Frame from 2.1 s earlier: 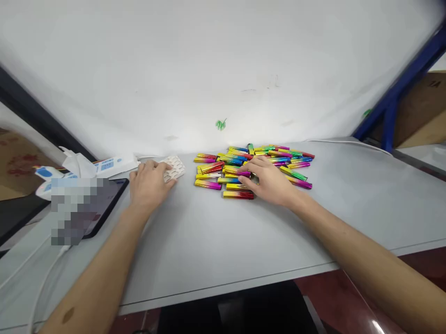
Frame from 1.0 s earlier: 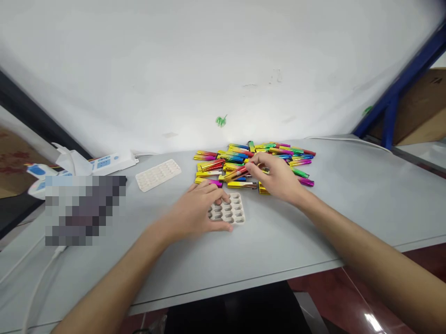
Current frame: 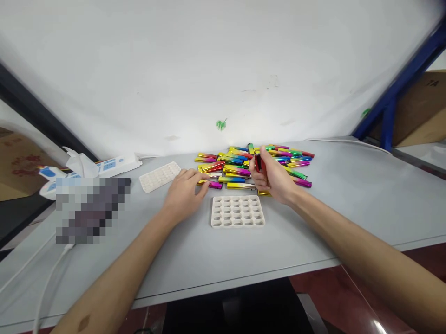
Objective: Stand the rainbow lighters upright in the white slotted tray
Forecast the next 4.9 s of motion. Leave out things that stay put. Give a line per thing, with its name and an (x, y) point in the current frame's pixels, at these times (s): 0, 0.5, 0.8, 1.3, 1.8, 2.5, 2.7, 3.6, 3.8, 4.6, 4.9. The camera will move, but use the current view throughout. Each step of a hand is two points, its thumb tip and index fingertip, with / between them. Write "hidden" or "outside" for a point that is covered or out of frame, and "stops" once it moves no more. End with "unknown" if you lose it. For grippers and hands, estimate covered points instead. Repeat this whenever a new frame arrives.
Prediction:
red and gold lighter: (259, 164) (265, 167) (265, 169) (240, 178) (222, 190) (218, 192) (218, 192) (217, 191) (217, 191) (219, 197) (219, 196)
magenta and gold lighter: (211, 185) (210, 188) (210, 188) (209, 187) (209, 179) (215, 174) (220, 175) (258, 172) (258, 171) (233, 185) (229, 191)
left hand: (207, 182)/(210, 180) (211, 188)/(212, 184) (213, 191)/(211, 187) (205, 189)/(211, 186) (210, 181)/(216, 176) (212, 179)/(220, 172) (211, 185)/(224, 174) (222, 200)/(219, 199) (222, 199)/(218, 199) (227, 205)/(221, 206) (231, 207)/(220, 206)
right hand: (257, 148)/(254, 169) (260, 153)/(266, 171) (259, 153)/(264, 173) (239, 169)/(240, 178) (219, 192)/(224, 189) (229, 171)/(232, 172) (227, 174)/(228, 170) (254, 156)/(259, 175) (254, 154)/(258, 175) (229, 185)/(234, 186) (225, 196)/(232, 187)

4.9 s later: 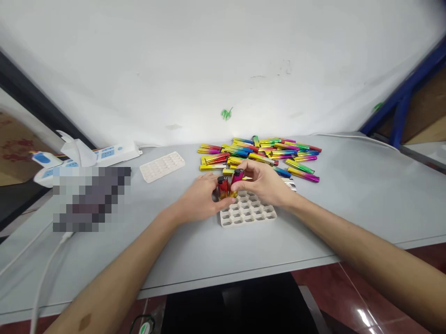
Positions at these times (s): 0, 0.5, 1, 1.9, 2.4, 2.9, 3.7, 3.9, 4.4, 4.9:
white slotted tray: (247, 208) (247, 209) (247, 208) (247, 210) (239, 205) (243, 211) stops
red and gold lighter: (224, 188) (222, 188) (222, 188) (222, 190) (214, 185) (216, 190) stops
magenta and gold lighter: (236, 183) (236, 185) (235, 183) (232, 188) (225, 184) (228, 189) stops
silver and gold lighter: (246, 178) (246, 178) (246, 178) (255, 166) (262, 163) (265, 167) (259, 169) (243, 179) (240, 184) (239, 188)
left hand: (236, 199)/(224, 198) (237, 198)/(224, 198) (237, 196)/(222, 194) (241, 199)/(228, 197) (231, 194)/(217, 192) (237, 201)/(226, 195) stops
right hand: (231, 187)/(238, 178) (228, 191)/(240, 183) (249, 161)/(250, 173) (253, 168)/(256, 165) (259, 147)/(255, 159) (260, 150)/(270, 172) (258, 150)/(250, 172) (240, 179)/(247, 182) (236, 185)/(245, 184) (235, 193)/(245, 188)

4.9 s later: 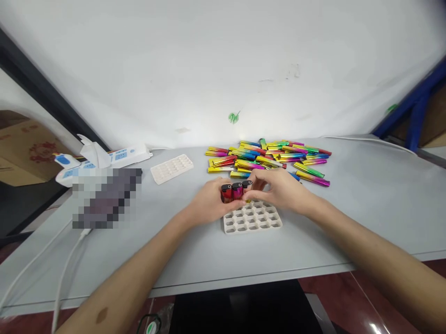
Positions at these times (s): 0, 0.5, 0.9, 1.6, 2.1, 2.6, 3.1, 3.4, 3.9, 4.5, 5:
white slotted tray: (252, 215) (249, 214) (248, 214) (248, 214) (247, 214) (248, 214) (248, 215) (247, 215) (248, 215) (247, 216) (242, 213)
silver and gold lighter: (247, 191) (240, 186) stops
silver and gold lighter: hidden (282, 187) (285, 191) (293, 188) (271, 165) (281, 175) (282, 178) (270, 173) (251, 184) (255, 188) (249, 187)
right hand: (243, 196)/(254, 192) (267, 175)/(271, 180) (298, 203)/(292, 191) (306, 189)/(305, 188) (276, 152)/(264, 165) (279, 166)/(283, 188) (281, 168)/(283, 188) (277, 163)/(264, 177) (250, 188)/(256, 188) (259, 185)/(259, 190) (285, 182)/(289, 176)

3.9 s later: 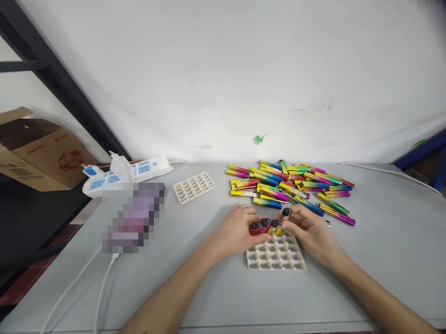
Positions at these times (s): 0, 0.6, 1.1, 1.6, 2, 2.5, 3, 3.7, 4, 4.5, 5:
white slotted tray: (275, 250) (274, 251) (269, 246) (267, 245) (267, 245) (267, 244) (269, 244) (267, 244) stops
red and gold lighter: (256, 229) (254, 228) (249, 224) (246, 221) (244, 222) (244, 222) (245, 222) (244, 220) (245, 219) (244, 218) (242, 216)
magenta and gold lighter: (265, 226) (264, 225) (258, 222) (255, 221) (256, 222) (254, 222) (256, 221) (255, 220) (255, 219) (254, 218) (253, 216)
silver and gold lighter: hidden hidden (309, 215) (313, 224) (316, 197) (309, 203) (312, 203) (311, 203) (310, 204) (286, 217) (288, 221)
left hand: (275, 238)/(262, 235) (275, 238)/(261, 233) (268, 234)/(255, 230) (267, 233)/(253, 224) (265, 236)/(257, 221) (267, 234)/(259, 222) (268, 233)/(251, 228) (268, 232)/(253, 227) (269, 231)/(252, 227) (267, 230)/(250, 226) (265, 230)/(252, 219)
right hand: (279, 223)/(283, 221) (288, 220)/(285, 223) (309, 213)/(313, 206) (327, 235)/(328, 230) (318, 179)/(306, 184) (315, 184)/(295, 197) (314, 185)/(306, 205) (313, 185)/(312, 209) (310, 188)/(307, 210) (287, 215)/(287, 214) (287, 230)/(295, 221)

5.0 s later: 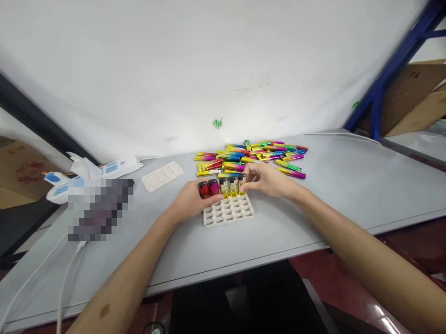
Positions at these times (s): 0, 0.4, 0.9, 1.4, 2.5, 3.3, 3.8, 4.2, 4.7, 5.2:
white slotted tray: (228, 210) (228, 209) (228, 209) (228, 210) (228, 210) (228, 210) (227, 209) (229, 209) (241, 207) (239, 206)
red and gold lighter: (204, 190) (204, 189) (203, 190) (205, 191) (204, 190) (204, 190) (204, 190) (206, 191) (218, 189) (218, 187)
blue and gold lighter: hidden hidden (265, 175) (257, 164) (257, 166) (262, 166) (256, 167) (256, 164) (235, 178) (228, 188)
left hand: (224, 197)/(216, 192) (224, 195)/(210, 197) (224, 196)/(209, 196) (223, 195)/(211, 196) (224, 195)/(211, 195) (223, 196)/(207, 197) (221, 200)/(213, 196) (209, 201)/(208, 199) (219, 199)/(218, 197) (215, 198)/(216, 199)
right hand: (240, 190)/(248, 183) (256, 163)/(265, 169) (261, 178)/(261, 175) (256, 169)/(250, 156) (248, 158)/(253, 156) (257, 149)/(263, 172) (254, 151)/(250, 171) (251, 159)/(260, 169) (240, 174)/(234, 164) (235, 192)/(230, 183)

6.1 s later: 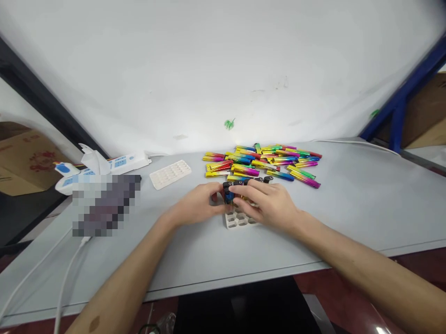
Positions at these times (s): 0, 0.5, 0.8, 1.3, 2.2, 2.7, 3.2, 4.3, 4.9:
white slotted tray: (249, 212) (239, 206) (239, 206) (239, 206) (240, 208) stops
red and gold lighter: (226, 187) (217, 181) (217, 181) (217, 181) (217, 181) (217, 181) (217, 181) hidden hidden
blue and gold lighter: (230, 197) (218, 190) stops
blue and gold lighter: (280, 175) (278, 174) (271, 165) (273, 164) (277, 171) (278, 170) (276, 166) (228, 191) (228, 189)
left hand: (234, 207)/(228, 202) (224, 199)/(212, 197) (225, 199)/(215, 196) (225, 201)/(217, 196) (225, 202)/(217, 198) (225, 202)/(218, 198) (227, 204)/(220, 196) (232, 205)/(230, 194) (235, 200)/(230, 191)
right hand: (239, 198)/(234, 191) (278, 177)/(281, 174) (272, 170)/(270, 168) (272, 156)/(277, 165) (274, 157)/(281, 178) (274, 156)/(281, 177) (274, 156)/(270, 168) (231, 200)/(233, 194) (250, 181)/(244, 176)

